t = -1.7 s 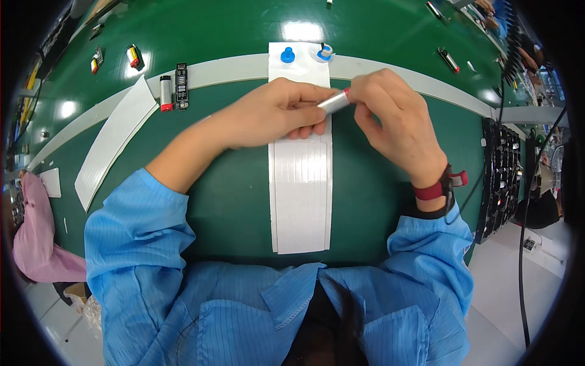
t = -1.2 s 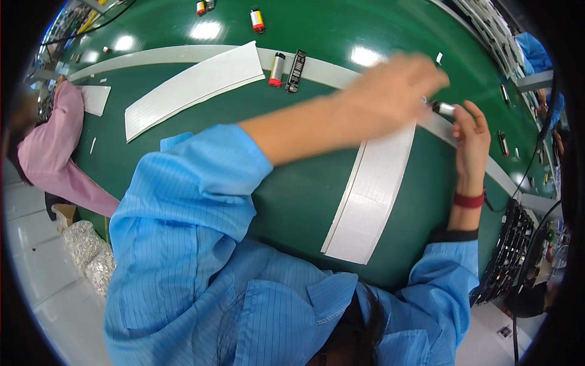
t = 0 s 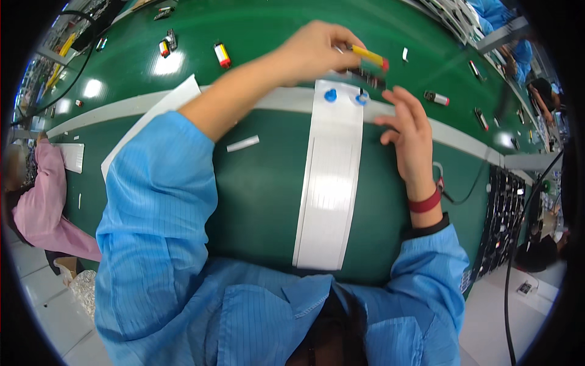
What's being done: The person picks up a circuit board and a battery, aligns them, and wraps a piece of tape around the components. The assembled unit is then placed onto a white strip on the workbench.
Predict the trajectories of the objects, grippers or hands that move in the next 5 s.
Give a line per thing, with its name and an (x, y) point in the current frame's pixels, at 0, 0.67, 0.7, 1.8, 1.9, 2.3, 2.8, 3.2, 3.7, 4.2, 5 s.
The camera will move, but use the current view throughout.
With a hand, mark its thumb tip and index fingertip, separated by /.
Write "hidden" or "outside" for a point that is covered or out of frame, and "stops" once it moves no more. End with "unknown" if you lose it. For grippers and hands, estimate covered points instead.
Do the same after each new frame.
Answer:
battery and circuit board unit: (367, 66) (348, 174) (346, 172) (348, 109) (344, 110) (350, 103) (357, 119) (354, 119) (356, 125) (364, 130) (364, 133)
left hand: (349, 56)/(356, 49) (323, 169)/(357, 172) (324, 169)/(358, 169) (332, 100)/(339, 104) (331, 103)/(339, 106) (335, 104)/(343, 103) (343, 111)/(354, 121) (343, 112)/(355, 122) (345, 119)/(357, 123) (347, 133)/(358, 129) (353, 155)/(363, 130)
right hand: (394, 107)/(388, 99) (367, 155)/(357, 139) (365, 154)/(356, 138) (358, 163)/(362, 147) (366, 152)/(374, 129) (350, 149)/(350, 133) (388, 121)/(397, 104) (377, 120)/(387, 110) (373, 124)/(388, 115) (380, 123)/(387, 110) (381, 129)/(381, 112)

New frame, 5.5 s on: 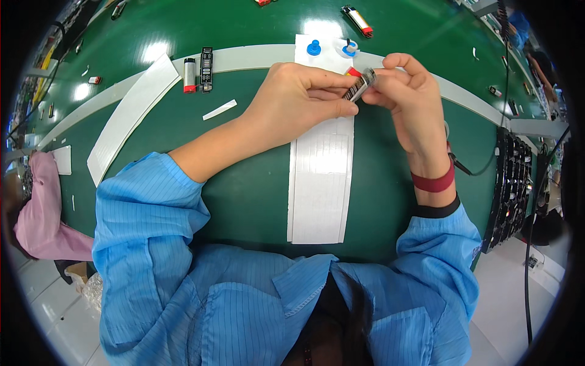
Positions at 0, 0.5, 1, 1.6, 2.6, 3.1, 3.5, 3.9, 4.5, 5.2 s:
battery and circuit board unit: (359, 84) (355, 83) (370, 92) (355, 86) (361, 92) (359, 84) (355, 92) (357, 102) (354, 89) (430, 43)
battery and circuit board unit: hidden hidden hidden hidden (353, 6) (353, 6) (353, 6) (353, 6) (353, 6) (402, 12)
left hand: (348, 109)/(356, 84) (347, 105)/(354, 81) (354, 108)/(367, 85) (343, 80)/(359, 79) (351, 104)/(363, 90) (355, 109)/(366, 92) (353, 102)/(370, 100) (356, 119)/(365, 119) (359, 111)/(367, 107) outside
right hand: (376, 74)/(378, 60) (379, 74)/(384, 54) (401, 68)/(409, 57) (385, 85)/(367, 49) (365, 84)/(379, 54) (363, 81)/(377, 56) (383, 81)/(378, 70) (385, 87)/(383, 83) (373, 84)/(359, 74) (434, 49)/(439, 39)

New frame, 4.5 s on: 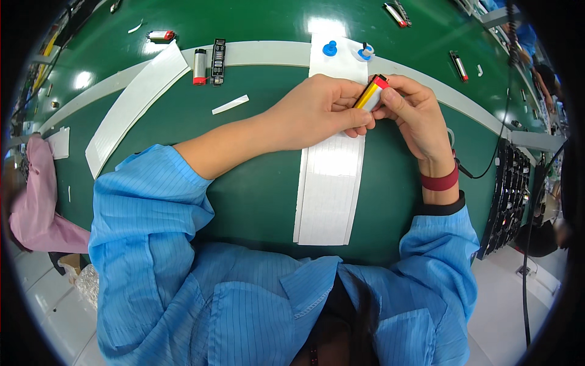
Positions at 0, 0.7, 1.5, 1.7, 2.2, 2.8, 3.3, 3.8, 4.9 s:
battery and circuit board unit: (371, 94) (448, 57) stops
battery and circuit board unit: (397, 13) (412, 23) (384, 59) (381, 65) (363, 18) (367, 48) (369, 81) (366, 79) (371, 97)
small white tape strip: hidden hidden hidden hidden hidden hidden (379, 75) (371, 76) (372, 92)
left hand: (370, 116)/(377, 112) (409, 7)/(423, 9) (368, 49)/(373, 39) (338, 17)/(346, 13) (354, 26)/(360, 29) (352, 51)/(360, 47) (355, 63)/(368, 72) (356, 64)/(368, 72) (363, 115)/(377, 108)
right hand: (384, 90)/(371, 79) (442, 59)/(447, 50) (395, 57)/(391, 46) (396, 59)/(388, 52) (384, 64)/(391, 51) (351, 113)/(354, 97) (405, 73)/(409, 67) (395, 75)/(402, 70) (387, 87)/(387, 70)

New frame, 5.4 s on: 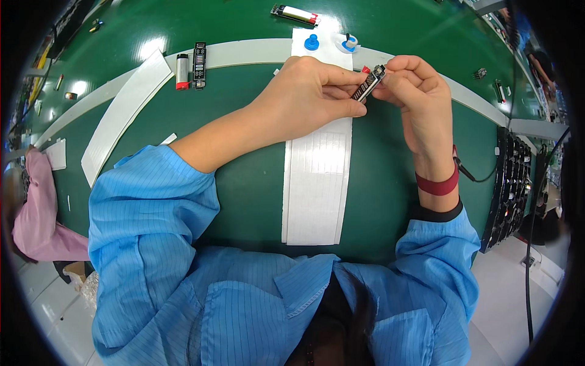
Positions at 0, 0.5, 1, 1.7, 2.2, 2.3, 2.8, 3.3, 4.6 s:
battery and circuit board unit: (368, 83) (369, 83) (364, 73) (368, 80) (368, 79) (368, 80) (369, 82) (371, 91) (418, 38)
left hand: (354, 110)/(365, 82) (357, 107)/(366, 84) (349, 63)/(369, 67) (360, 89)/(367, 78) (362, 93)/(369, 80) (362, 96)/(370, 82) (365, 99)/(377, 92) (365, 111)/(373, 101) outside
right hand: (387, 74)/(385, 62) (390, 73)/(396, 60) (398, 69)/(376, 46) (381, 74)/(391, 52) (379, 75)/(390, 52) (379, 75)/(390, 53) (392, 69)/(388, 58) (396, 89)/(402, 86) (351, 95)/(350, 89)

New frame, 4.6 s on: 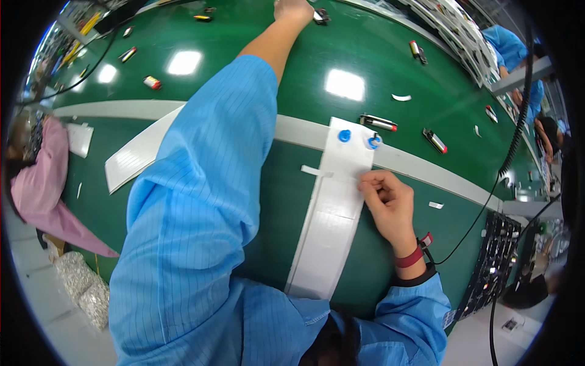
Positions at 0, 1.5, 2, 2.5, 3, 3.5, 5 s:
battery and circuit board unit: (319, 16) (350, 136) (335, 157) (333, 164) (334, 165) (339, 165) (349, 172)
left hand: (312, 2)/(303, 3) (338, 127)/(347, 127) (330, 140)/(342, 146) (333, 145)/(344, 152) (334, 150)/(345, 153) (332, 158)/(345, 155) (338, 186)/(352, 167)
right hand: (366, 184)/(366, 178) (324, 184)/(327, 167) (379, 159)/(391, 156) (371, 156)/(380, 154) (372, 158)/(381, 157) (365, 157)/(380, 152) (370, 163)/(382, 154)

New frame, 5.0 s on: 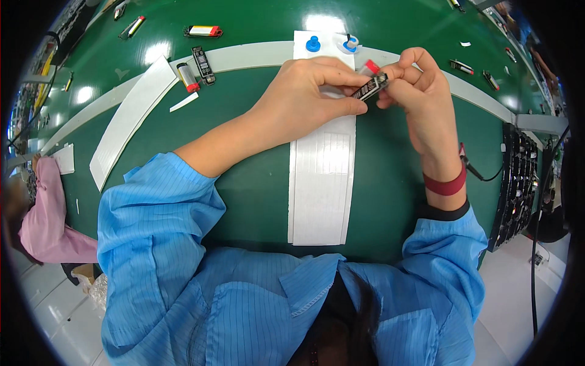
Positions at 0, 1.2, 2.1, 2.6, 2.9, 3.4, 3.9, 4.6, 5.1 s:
battery and circuit board unit: (370, 84) (380, 93) (373, 91) (376, 102) (381, 54) (410, 51) (443, 71) stops
battery and circuit board unit: (133, 27) (133, 27) (133, 27) (133, 27) (152, 23) (207, 19) (308, 37) (335, 83) (347, 83)
left hand: (358, 107)/(368, 83) (367, 100)/(378, 87) (370, 100)/(382, 93) (361, 113)/(379, 93) (363, 83)/(361, 33) outside (336, 26)/(344, 25) (343, 56)/(357, 65) (342, 60)/(356, 70)
right hand: (388, 75)/(398, 65) (386, 82)/(400, 52) (399, 78)/(396, 72) (398, 87)/(398, 81) (397, 63)/(396, 43) (398, 74)/(398, 62) (323, 115)/(321, 90) (401, 71)/(406, 60) (389, 73)/(397, 64)

